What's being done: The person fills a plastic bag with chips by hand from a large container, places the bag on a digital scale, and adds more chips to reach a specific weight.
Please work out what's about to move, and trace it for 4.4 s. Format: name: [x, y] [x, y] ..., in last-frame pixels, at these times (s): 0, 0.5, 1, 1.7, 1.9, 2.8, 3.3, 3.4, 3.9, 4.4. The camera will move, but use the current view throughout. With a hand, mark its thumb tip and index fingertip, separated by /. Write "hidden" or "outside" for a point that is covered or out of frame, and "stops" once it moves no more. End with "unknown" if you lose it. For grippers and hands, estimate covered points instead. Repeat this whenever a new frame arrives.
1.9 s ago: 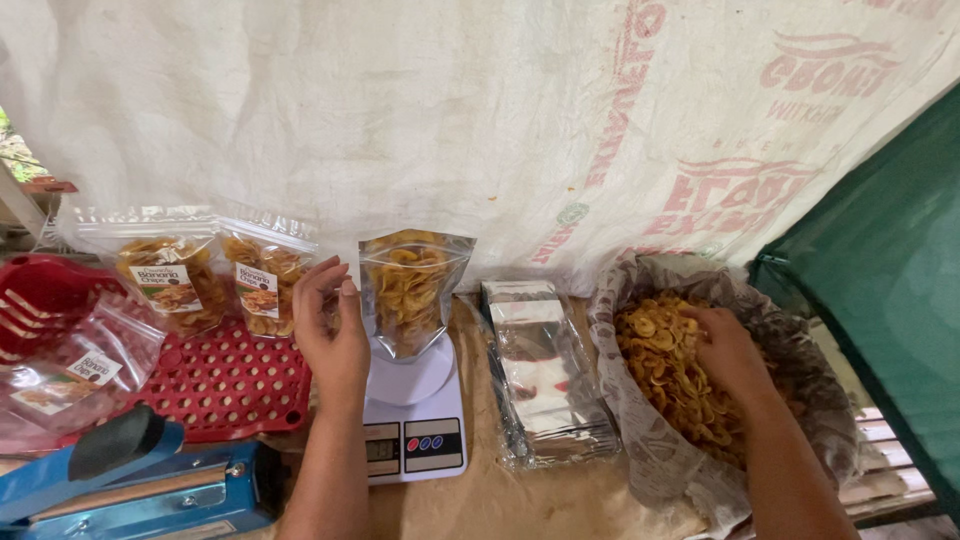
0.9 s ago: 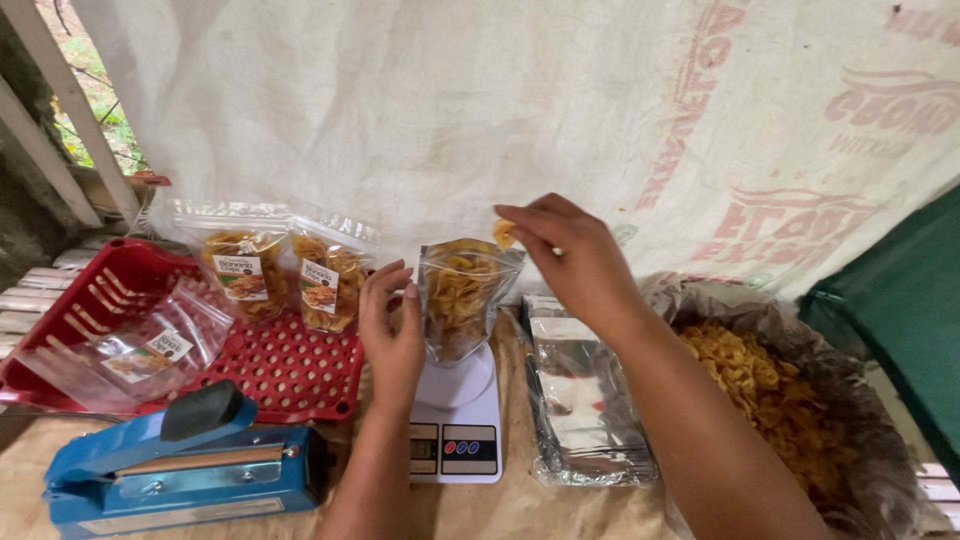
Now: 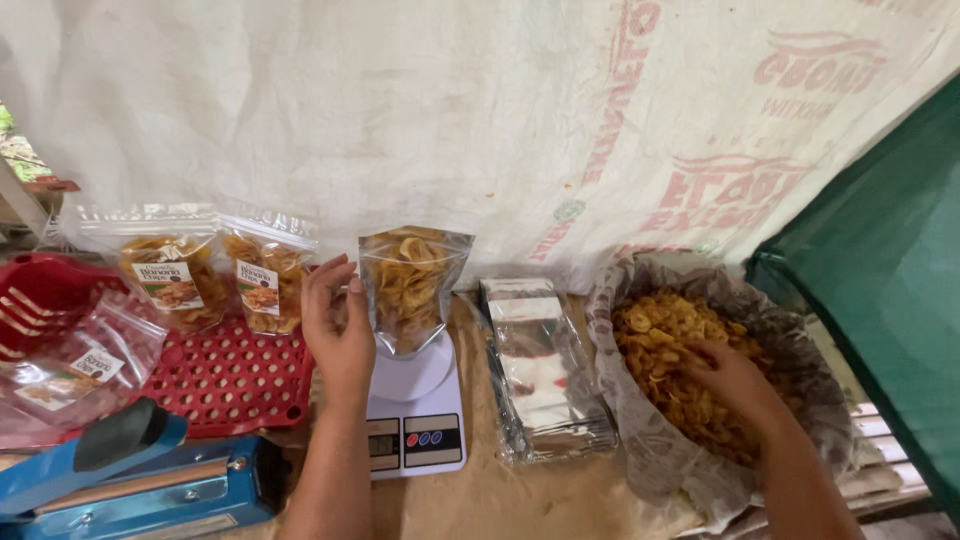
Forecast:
yellow banana chip: hidden hidden hidden hidden [693, 334] [520, 332] [513, 338] [510, 338] [413, 228] [401, 242]
left hand: [356, 280]/[353, 269] [357, 279]/[351, 269] [355, 279]/[350, 268] [351, 280]/[347, 269] [347, 280]/[343, 270] [508, 348]/[512, 323] [503, 340]/[514, 318] [497, 343]/[502, 313] [336, 286]/[332, 262] [352, 281]/[353, 261]
right hand: [681, 361]/[688, 339] [721, 338]/[705, 323] [726, 334]/[708, 312] [692, 349]/[691, 337] [709, 334]/[702, 329] [530, 336]/[525, 318] [525, 347]/[519, 335] [521, 345]/[515, 332] [428, 221]/[415, 213] [483, 276]/[481, 249]

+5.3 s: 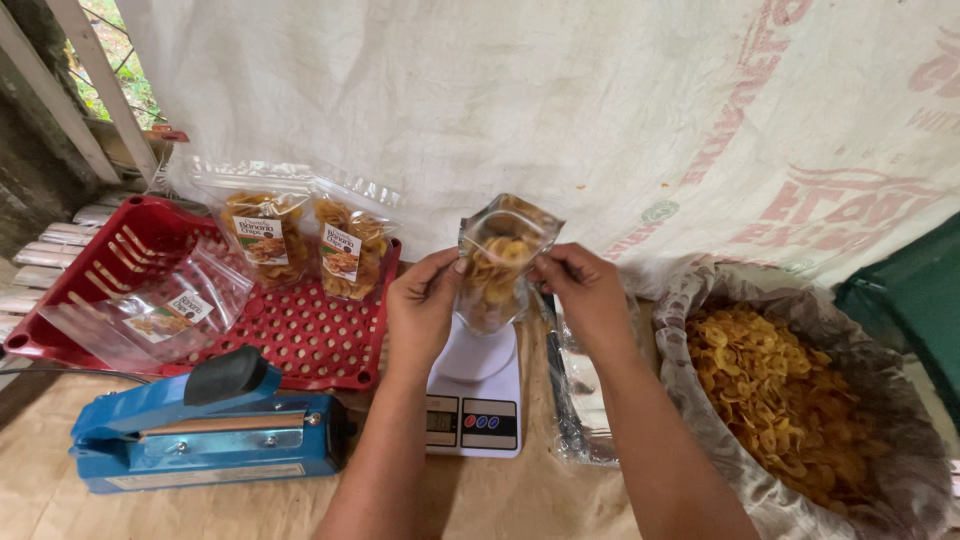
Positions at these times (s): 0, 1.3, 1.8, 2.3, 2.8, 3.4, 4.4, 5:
left hand: [461, 267]/[462, 251] [448, 264]/[449, 261] [446, 266]/[447, 258] [444, 265]/[445, 258] [442, 263]/[443, 256] [444, 264]/[446, 253] [438, 263]/[439, 250] [437, 260]/[439, 249]
right hand: [537, 263]/[531, 261] [784, 403]/[795, 370] [807, 389]/[805, 380] [783, 407]/[786, 401] [755, 402]/[772, 412] [752, 342]/[751, 338] [781, 380]/[772, 365] [772, 360]/[772, 356]

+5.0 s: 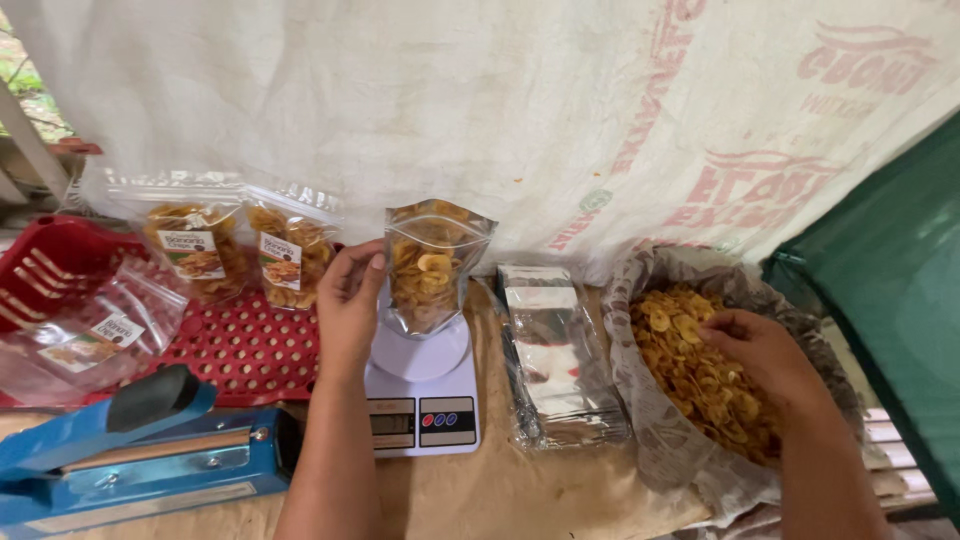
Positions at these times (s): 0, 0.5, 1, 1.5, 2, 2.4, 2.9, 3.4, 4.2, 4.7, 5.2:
yellow banana chip: [693, 334] [454, 206] hidden hidden hidden hidden hidden hidden hidden hidden hidden
yellow banana chip: hidden hidden hidden [687, 328] [460, 200] hidden hidden hidden hidden hidden hidden
yellow banana chip: hidden hidden hidden hidden hidden hidden hidden hidden hidden [693, 302] [458, 204]
right hand: [703, 333]/[703, 329] [470, 204]/[468, 196] [705, 309]/[703, 296] [703, 336]/[706, 339] [469, 199]/[459, 187] [662, 243]/[655, 234] [724, 376]/[712, 360] [706, 337]/[711, 338] [693, 343]/[703, 342] [702, 302]/[698, 295] [467, 198]/[457, 185]

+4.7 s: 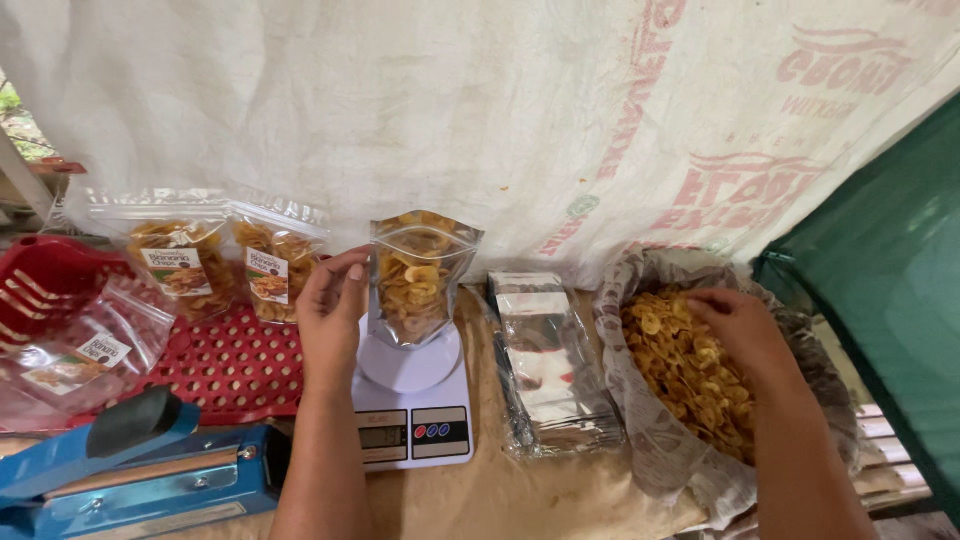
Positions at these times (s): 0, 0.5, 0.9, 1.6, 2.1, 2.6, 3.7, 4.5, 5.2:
yellow banana chip: [681, 306] [439, 218] hidden hidden hidden hidden hidden hidden hidden
yellow banana chip: hidden hidden hidden hidden [688, 343] [666, 302] hidden hidden hidden
right hand: [690, 306]/[686, 299] [448, 212]/[437, 199] [658, 237]/[657, 223] [723, 344]/[714, 328] [696, 335]/[692, 333] [673, 300]/[672, 291] [694, 332]/[697, 323] [710, 341]/[706, 331] [672, 368]/[679, 359]

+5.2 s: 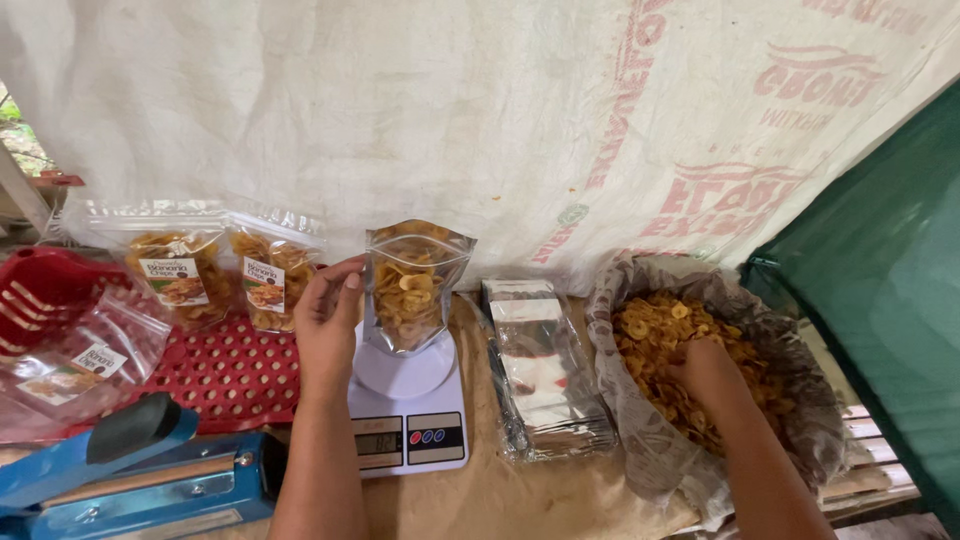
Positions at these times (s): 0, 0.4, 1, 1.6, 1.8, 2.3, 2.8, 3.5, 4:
yellow banana chip: hidden [669, 345] [643, 314] [432, 230] [446, 224] hidden hidden hidden hidden
right hand: [666, 372]/[672, 363] [671, 345]/[674, 340] [646, 318]/[654, 313] [429, 230]/[429, 217] [439, 216]/[435, 207] [439, 223]/[425, 212] [714, 343]/[710, 351] [704, 329]/[705, 326] [699, 307]/[707, 307]

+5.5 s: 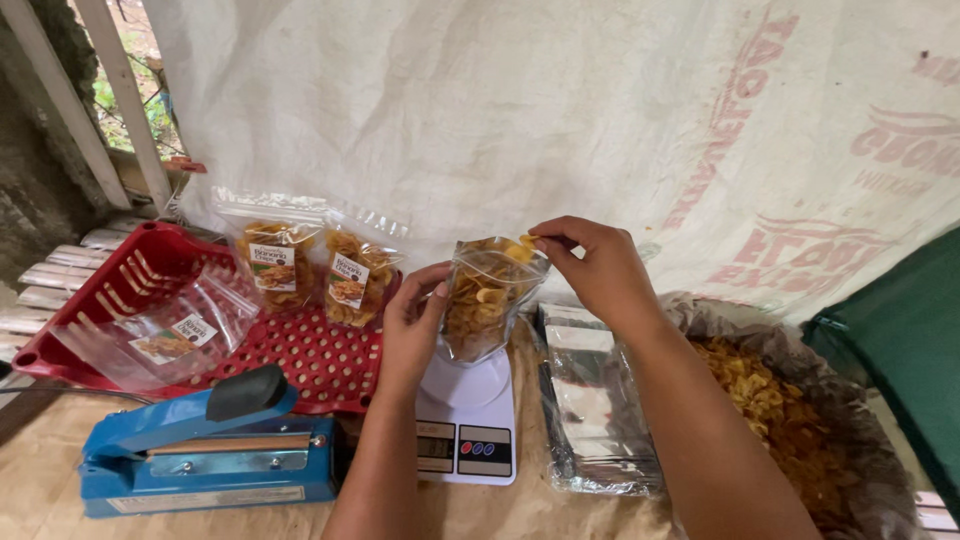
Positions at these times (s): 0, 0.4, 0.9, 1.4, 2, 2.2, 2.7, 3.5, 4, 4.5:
yellow banana chip: hidden hidden hidden hidden hidden [717, 388] [600, 260] hidden hidden hidden
right hand: [542, 245]/[538, 235] [522, 245]/[517, 233] [730, 344]/[737, 340] [741, 378]/[732, 375] [731, 388]/[731, 385] [715, 389]/[723, 386] [611, 257]/[608, 258] [508, 234]/[507, 206] [715, 416]/[750, 389] [709, 406]/[733, 375]

